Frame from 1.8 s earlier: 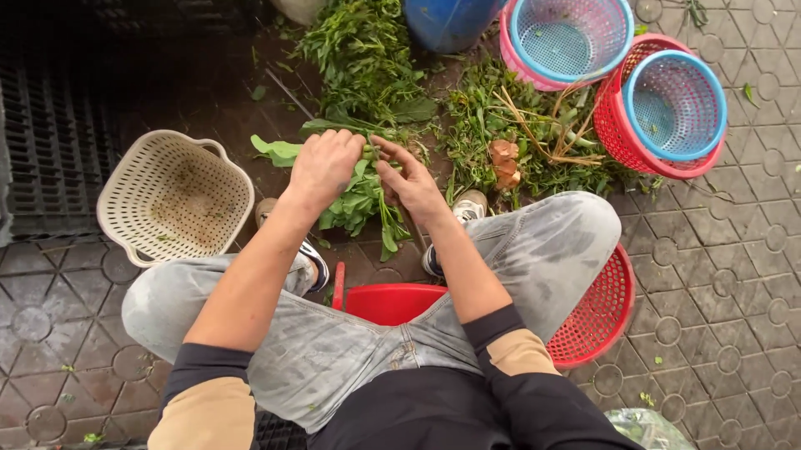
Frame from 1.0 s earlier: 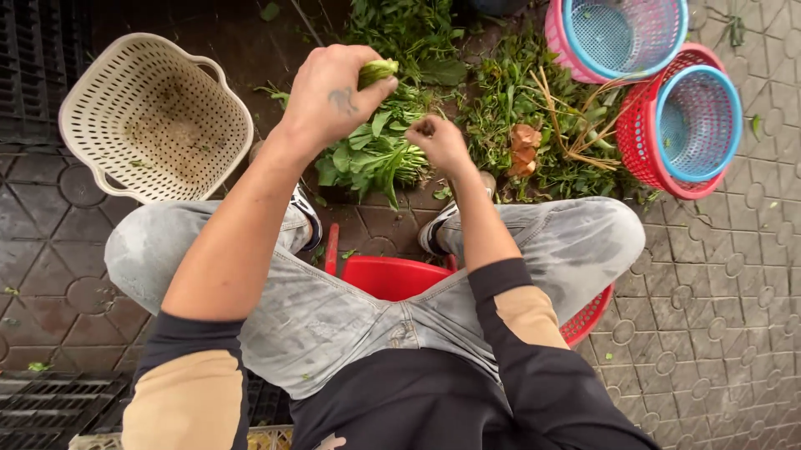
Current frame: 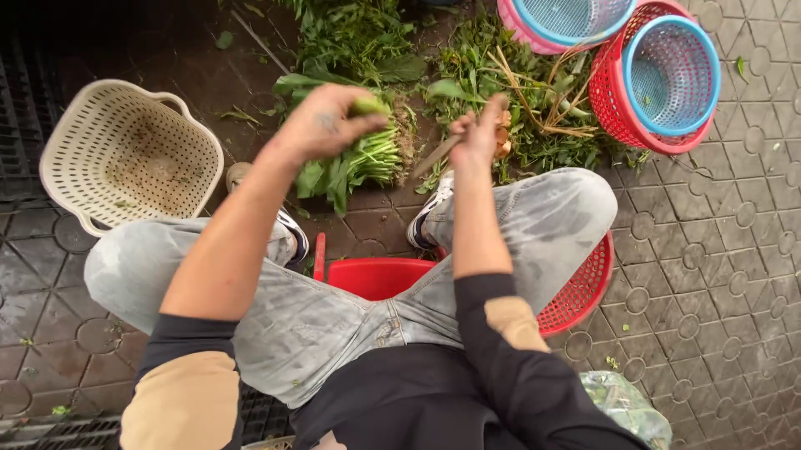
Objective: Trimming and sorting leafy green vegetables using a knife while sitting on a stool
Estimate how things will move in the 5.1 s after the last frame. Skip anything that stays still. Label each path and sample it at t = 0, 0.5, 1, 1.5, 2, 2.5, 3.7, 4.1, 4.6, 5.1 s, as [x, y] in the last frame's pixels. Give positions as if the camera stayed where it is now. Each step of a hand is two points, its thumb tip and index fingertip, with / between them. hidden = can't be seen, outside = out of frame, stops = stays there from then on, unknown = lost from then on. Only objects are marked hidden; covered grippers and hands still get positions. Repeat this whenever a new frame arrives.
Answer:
knife with dark handle: [441, 151] [393, 144] [394, 142] [418, 160] [402, 140] [409, 187] [437, 169] [374, 156] [407, 159] [536, 109]
bunch of leafy greens: [344, 122] [214, 77] [214, 88] [238, 65] [317, 135] [320, 144] [296, 104] [205, 76] [324, 143] hidden
left hand: [388, 117]/[381, 128] [213, 19]/[232, 29] [213, 16]/[220, 41] [283, 40]/[275, 32] [371, 150]/[365, 139] [347, 137]/[348, 148] [337, 88]/[330, 84] [209, 23]/[219, 17] [364, 143]/[359, 129] unknown
right hand: [503, 95]/[478, 105] [394, 160]/[395, 144] [389, 156]/[396, 149] [396, 155]/[390, 152] [389, 162]/[383, 143] [388, 140]/[384, 124] [419, 122]/[426, 110] [358, 167]/[372, 171] [378, 131]/[382, 126] [518, 57]/[512, 52]

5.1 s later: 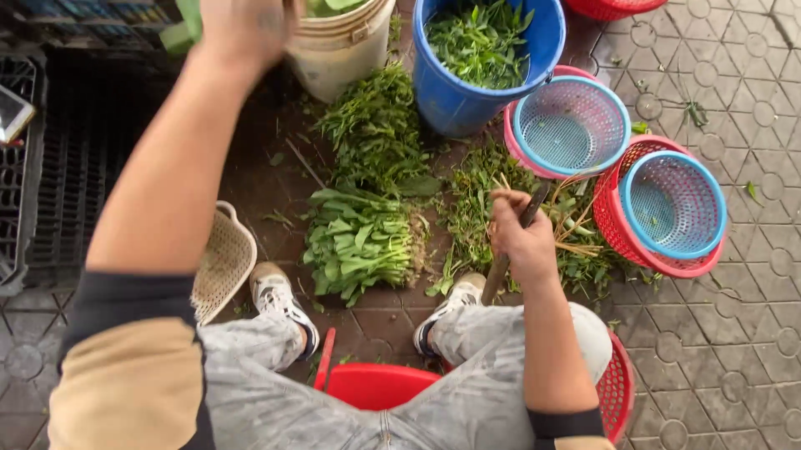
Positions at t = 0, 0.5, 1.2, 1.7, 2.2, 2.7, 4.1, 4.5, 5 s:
knife with dark handle: [513, 244] [469, 201] [430, 269] [411, 251] [419, 292] [401, 293] [403, 289] [421, 282] [433, 226]
bunch of leafy greens: hidden hidden hidden hidden [341, 249] [341, 253] [333, 241] [328, 248] [324, 234]
right hand: [495, 201]/[491, 196] [457, 197]/[446, 185] [400, 259]/[402, 253] [398, 259]/[398, 253] [430, 237]/[412, 238] [413, 231]/[406, 230] [403, 258]/[394, 250] [461, 235]/[437, 235] [436, 232]/[425, 217]

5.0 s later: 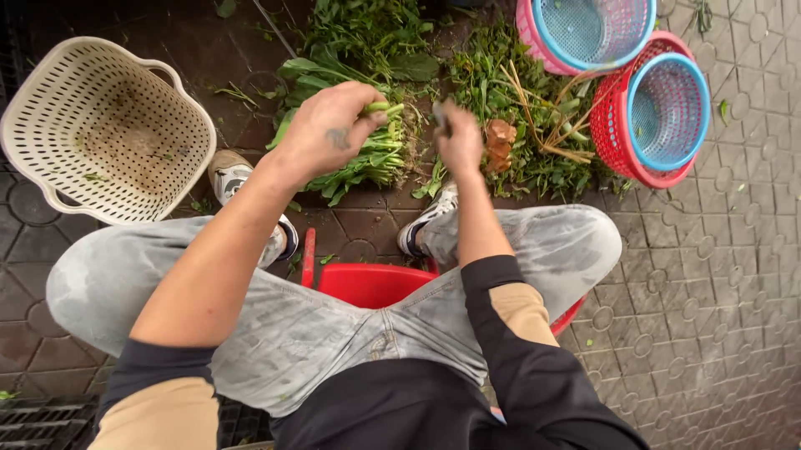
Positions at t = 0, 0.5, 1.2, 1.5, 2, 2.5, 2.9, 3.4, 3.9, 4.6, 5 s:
knife with dark handle: [442, 122] [422, 136] [425, 213] [466, 157] [408, 159] [400, 163] [446, 142] [415, 206] [438, 176] [413, 180] [410, 140]
bunch of leafy greens: [338, 120] [330, 93] [357, 144] [367, 137] [334, 108] [322, 95] [345, 133] [357, 146] [342, 112] [326, 113] [338, 135]
left hand: [380, 116]/[378, 121] [380, 87]/[369, 88] [399, 149]/[404, 144] [415, 144]/[412, 138] [371, 104]/[360, 104] [358, 84]/[332, 95] [399, 145]/[384, 133] [401, 156]/[397, 161] [376, 92]/[383, 96] [364, 114]/[345, 110] [385, 142]/[377, 134]
right hand: [445, 130]/[435, 110] [411, 142]/[415, 139] [424, 151]/[415, 132] [421, 147]/[424, 139] [413, 164]/[410, 161] [401, 174]/[402, 164] [411, 152]/[413, 138] [410, 152]/[406, 146] [413, 168]/[408, 164] [375, 168]/[382, 163] [390, 149]/[387, 134]

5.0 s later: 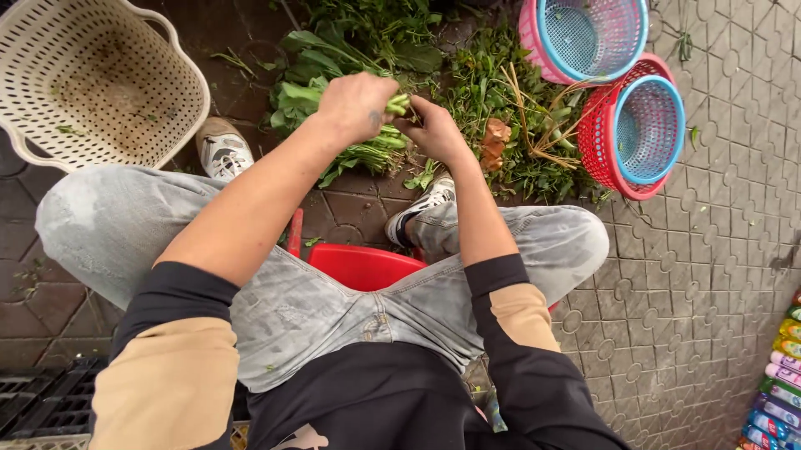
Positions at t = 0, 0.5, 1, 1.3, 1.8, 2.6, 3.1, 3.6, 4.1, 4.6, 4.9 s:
knife with dark handle: [416, 119] [385, 116] [384, 113] [402, 132] [426, 173] [406, 145] [446, 117] [450, 191] [430, 183] [450, 172] [460, 110]
bunch of leafy greens: [344, 105] [305, 39] [277, 1] [323, 61] [374, 109] [327, 18] [354, 70] [361, 113] [370, 127] [368, 88] [382, 82]
left hand: [392, 117]/[384, 108] [342, 31]/[333, 34] outside/[287, 15] [352, 41]/[335, 56] [413, 115]/[392, 131] outside/[363, 1] [391, 69]/[387, 77] [401, 125]/[391, 117] [399, 131]/[395, 125] [403, 96]/[416, 92] [422, 95]/[436, 88]
right hand: [395, 126]/[393, 111] [366, 101]/[371, 123] [353, 101]/[358, 93] [380, 102]/[389, 89] [435, 122]/[424, 92] [406, 158]/[412, 146] [430, 126]/[435, 120] [480, 128]/[433, 126] [480, 118]/[455, 100] [430, 113]/[433, 108] [447, 106]/[453, 100]

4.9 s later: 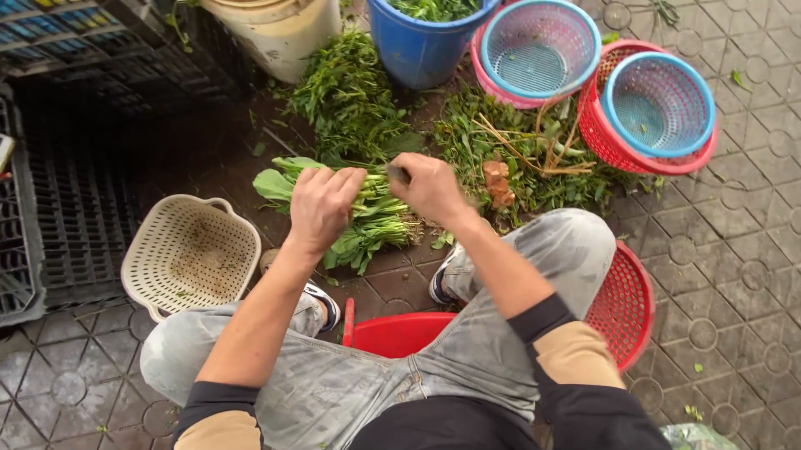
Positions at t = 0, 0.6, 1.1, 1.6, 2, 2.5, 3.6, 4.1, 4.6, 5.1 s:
knife with dark handle: [400, 176] hidden hidden [454, 109] [473, 195] [406, 214] [429, 234] [413, 247] [447, 227] [404, 239]
bunch of leafy greens: [319, 185] [332, 211] outside outside hidden hidden hidden hidden hidden hidden
bunch of leafy greens: hidden hidden hidden hidden hidden hidden [349, 216] [357, 207] [347, 180] [293, 157]
left hand: [353, 181]/[363, 171] [306, 196]/[313, 196] outside [282, 111]/[278, 102] [295, 181]/[283, 150] [278, 197]/[263, 160] [375, 207]/[379, 209] [383, 205]/[385, 208] [362, 178]/[365, 185] [314, 138]/[298, 160]
right hand: [390, 178]/[391, 172] [474, 105]/[479, 90] [484, 99]/[494, 83] [445, 112]/[455, 93] [426, 206]/[429, 207] [414, 222]/[403, 221] [404, 177]/[400, 177] [394, 196]/[390, 189] [417, 168]/[411, 181] [401, 248]/[403, 245]

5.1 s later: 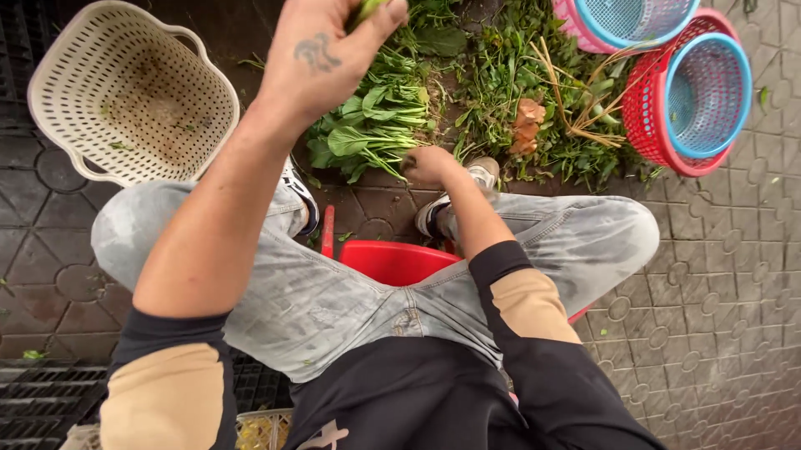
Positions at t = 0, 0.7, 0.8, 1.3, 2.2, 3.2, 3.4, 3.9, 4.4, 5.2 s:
knife with dark handle: [411, 162] [474, 112] [495, 148] [448, 181] [419, 136] [471, 134] [441, 180] [432, 150] [487, 175] [482, 136]
bunch of leafy greens: [360, 25] [389, 99] [393, 113] [395, 112] [362, 28] [396, 110] [394, 52] [328, 42] [385, 114] [396, 92]
left hand: [399, 5]/[367, 34] [412, 105]/[420, 107] [442, 122]/[444, 117] [426, 119]/[416, 134] [399, 35]/[377, 46] [441, 108]/[442, 114] [423, 20]/[426, 30] outside/[350, 12] [415, 121]/[405, 120] [438, 91]/[425, 101]
right hand: [405, 172]/[406, 168] [443, 134]/[439, 129] [452, 121]/[448, 115] [451, 121]/[441, 101] [410, 143]/[413, 140] [541, 90]/[505, 101] [444, 133]/[444, 133] [406, 150]/[410, 133] [497, 107]/[498, 84] [526, 89]/[520, 97]

